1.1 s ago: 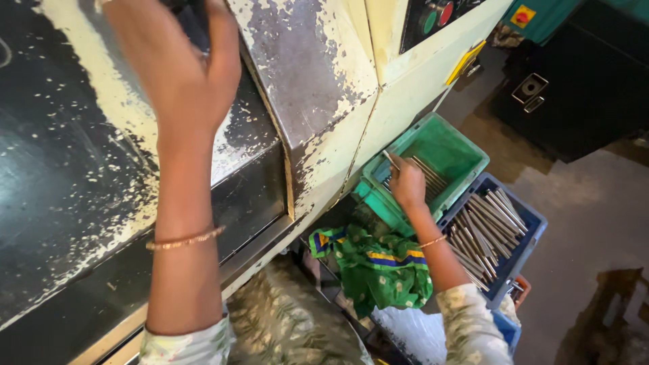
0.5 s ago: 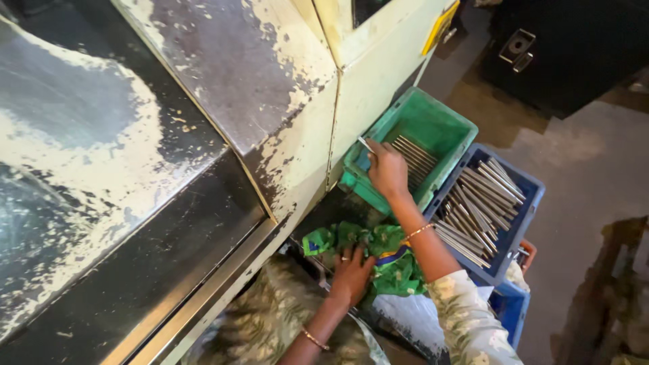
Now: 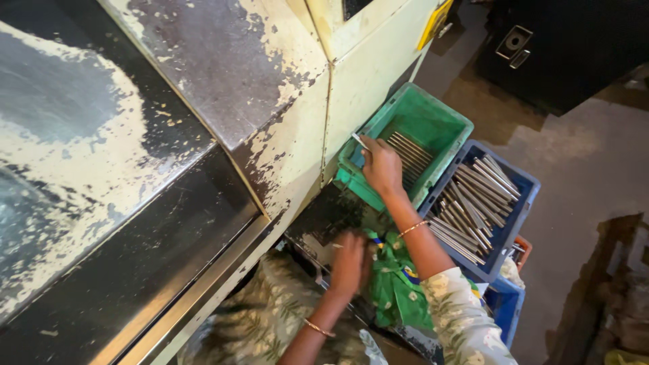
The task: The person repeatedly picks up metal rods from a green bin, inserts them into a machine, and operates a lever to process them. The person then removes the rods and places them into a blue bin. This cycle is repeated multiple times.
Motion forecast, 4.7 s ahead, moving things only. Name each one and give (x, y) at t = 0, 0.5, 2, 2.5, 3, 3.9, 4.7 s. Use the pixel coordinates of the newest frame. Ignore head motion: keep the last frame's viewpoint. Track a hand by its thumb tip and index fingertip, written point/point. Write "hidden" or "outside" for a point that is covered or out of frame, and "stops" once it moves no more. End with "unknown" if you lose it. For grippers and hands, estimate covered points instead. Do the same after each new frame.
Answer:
machined steel rod: (362, 143) (360, 140) (340, 273) (342, 273) (340, 272) (344, 274) (334, 273)
green patterned cloth with yellow and blue stripe: (398, 282) (387, 328) stops
left hand: (365, 257)/(361, 236) (323, 245)/(316, 225) (315, 252)/(326, 260) (317, 251)/(327, 262) (312, 247)/(322, 262) (325, 248)/(335, 262) (312, 249)/(324, 261)
right hand: (365, 151)/(362, 137) (362, 150)/(361, 135) (348, 275)/(341, 271) (354, 277)/(346, 273) (343, 275)/(342, 267) (338, 286)/(349, 274) (338, 277)/(336, 270)

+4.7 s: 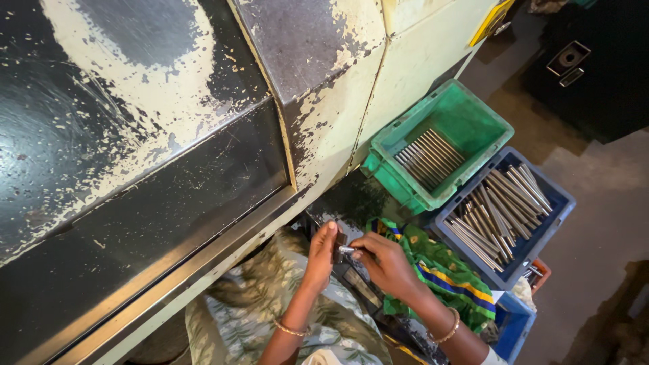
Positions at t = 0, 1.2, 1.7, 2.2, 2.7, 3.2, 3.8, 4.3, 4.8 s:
machined steel rod: (351, 250) (445, 124) (442, 129) hidden hidden hidden hidden hidden hidden
small dark metal gauge: (340, 246) (339, 220) hidden hidden hidden hidden hidden hidden hidden
plain steel rod: hidden hidden hidden hidden hidden (452, 222) (364, 203) outside hidden
left hand: (331, 225)/(340, 240) (346, 220)/(342, 209) (348, 221)/(341, 209) (277, 266)/(277, 256) (260, 282)/(264, 274) (294, 189)/(296, 179) outside outside outside
right hand: (354, 255)/(353, 247) (447, 121)/(448, 121) (439, 132)/(439, 127) (501, 189)/(513, 172) (481, 221)/(494, 214) (450, 232)/(443, 223) (368, 214)/(358, 198) outside unknown

